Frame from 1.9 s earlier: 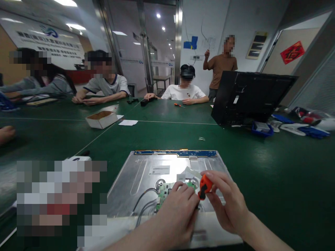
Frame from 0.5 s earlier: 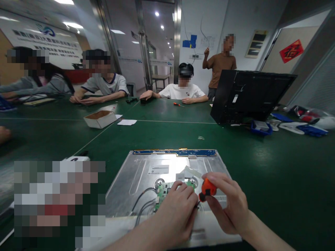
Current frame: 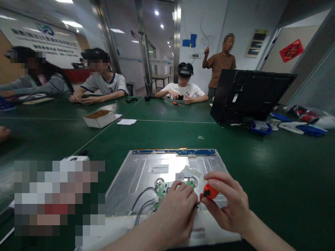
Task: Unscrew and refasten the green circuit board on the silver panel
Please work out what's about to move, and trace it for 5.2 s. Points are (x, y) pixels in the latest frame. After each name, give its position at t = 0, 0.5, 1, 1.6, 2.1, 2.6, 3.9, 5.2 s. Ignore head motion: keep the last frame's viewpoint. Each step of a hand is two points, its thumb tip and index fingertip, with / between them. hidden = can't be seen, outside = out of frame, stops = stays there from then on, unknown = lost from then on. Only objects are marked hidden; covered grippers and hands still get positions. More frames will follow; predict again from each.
orange-handled screwdriver: (209, 192) (205, 187) (204, 188) (207, 188) (204, 182) (204, 185) stops
right hand: (210, 198)/(208, 186) (210, 196)/(206, 178) (210, 194)/(203, 180) (212, 194)/(207, 179) (193, 180)/(205, 182) (202, 189)/(202, 187) (199, 192)/(203, 187) (200, 194)/(202, 189)

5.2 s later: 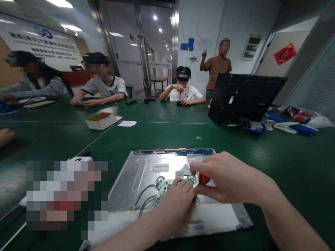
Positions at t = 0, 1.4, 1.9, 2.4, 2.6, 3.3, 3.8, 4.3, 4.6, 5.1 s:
right hand: (198, 187)/(199, 182) (196, 183)/(200, 182) (200, 185)/(201, 184) (200, 185)/(200, 184) (202, 185)/(200, 185) (204, 185)/(201, 183) (202, 187)/(200, 185) (202, 186)/(199, 185) (202, 187)/(200, 184) (206, 185)/(201, 182)

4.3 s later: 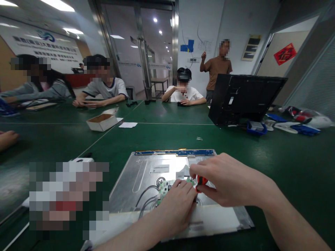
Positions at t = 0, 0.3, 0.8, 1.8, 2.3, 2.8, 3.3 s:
orange-handled screwdriver: (200, 182) (201, 182) (203, 180) (218, 161) (221, 192) (232, 181) (250, 174)
silver display panel: (172, 189) (172, 189) (172, 189) (172, 189) (172, 190) (203, 188) (230, 183)
left hand: (193, 206)/(198, 200) (194, 205)/(198, 200) (193, 204)/(197, 202) (131, 191)/(136, 179) (116, 214)/(123, 193) (150, 222)/(158, 197) (197, 214)/(194, 191)
right hand: (202, 187)/(200, 185) (203, 188)/(200, 185) (206, 185)/(201, 183) (217, 166)/(211, 163) (217, 191)/(213, 189) (224, 176)/(226, 186) (240, 170)/(240, 173)

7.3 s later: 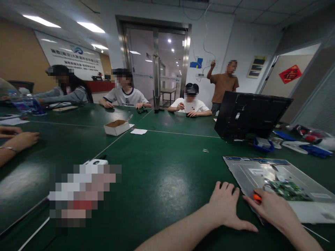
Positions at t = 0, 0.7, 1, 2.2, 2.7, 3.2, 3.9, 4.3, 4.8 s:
orange-handled screwdriver: (258, 199) (292, 192) (276, 200) (177, 250) (224, 183) (211, 188) (210, 186) (211, 186) (214, 183)
silver display panel: (279, 185) (310, 184) (292, 187) (214, 203) (188, 203) (182, 203) stops
left hand: (259, 232)/(240, 191) (209, 229)/(214, 209) (201, 222)/(206, 206) (188, 183)/(189, 175) (163, 189)/(167, 176) (158, 185)/(162, 178) (167, 183)/(169, 182) (164, 181)/(163, 183) (163, 187)/(163, 184)
right hand: (246, 194)/(253, 200) (278, 185)/(291, 200) unknown

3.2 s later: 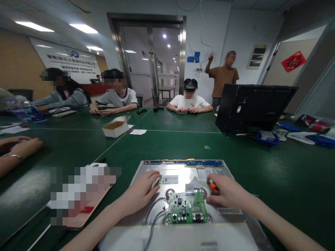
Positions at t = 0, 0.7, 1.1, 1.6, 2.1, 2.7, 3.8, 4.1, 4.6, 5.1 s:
orange-handled screwdriver: (214, 186) (213, 184) (214, 184) (216, 181) (216, 181) (173, 179) (161, 202) (171, 179) (187, 202) (182, 216)
green circuit board: (187, 208) (187, 208) (187, 208) (187, 208) (187, 208) (187, 208) (187, 208) (187, 208) (182, 209) (178, 204)
left hand: (158, 186)/(163, 179) (168, 184)/(170, 182) (165, 182)/(164, 184) (163, 188)/(164, 184) (164, 185)/(165, 188) (166, 181)/(168, 183) (163, 182)/(167, 182) stops
right hand: (210, 201)/(208, 183) (213, 187)/(211, 188) (212, 187)/(209, 185) (212, 182)/(213, 186) (214, 183)/(213, 185) (173, 182)/(172, 181) (162, 207)/(162, 205) (169, 182)/(168, 181) (182, 218)/(183, 200) (181, 222)/(179, 211)

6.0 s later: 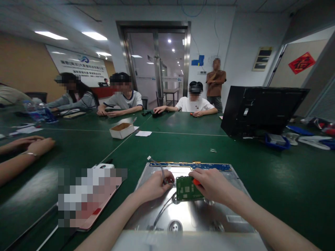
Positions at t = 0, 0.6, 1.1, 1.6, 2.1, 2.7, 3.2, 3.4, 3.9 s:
orange-handled screwdriver: (196, 182) (196, 213) (192, 214) (196, 210) (221, 173) (227, 186) (209, 172) (212, 175) (211, 175)
green circuit board: (191, 188) (189, 206) (192, 214) (194, 215) (204, 212) stops
left hand: (170, 186)/(173, 185) (171, 184)/(173, 185) (171, 185)/(173, 185) (171, 183)/(173, 185) (171, 183)/(172, 186) (178, 182)/(179, 184) (181, 184)/(183, 186) (184, 194)/(186, 196) (186, 194)/(188, 197)
right hand: (197, 183)/(192, 180) (196, 218)/(194, 211) (192, 235)/(188, 210) (194, 231)/(184, 206) (219, 156)/(204, 169) (223, 166)/(215, 180) (209, 155)/(200, 170) (210, 158)/(202, 171) (210, 158)/(205, 170)

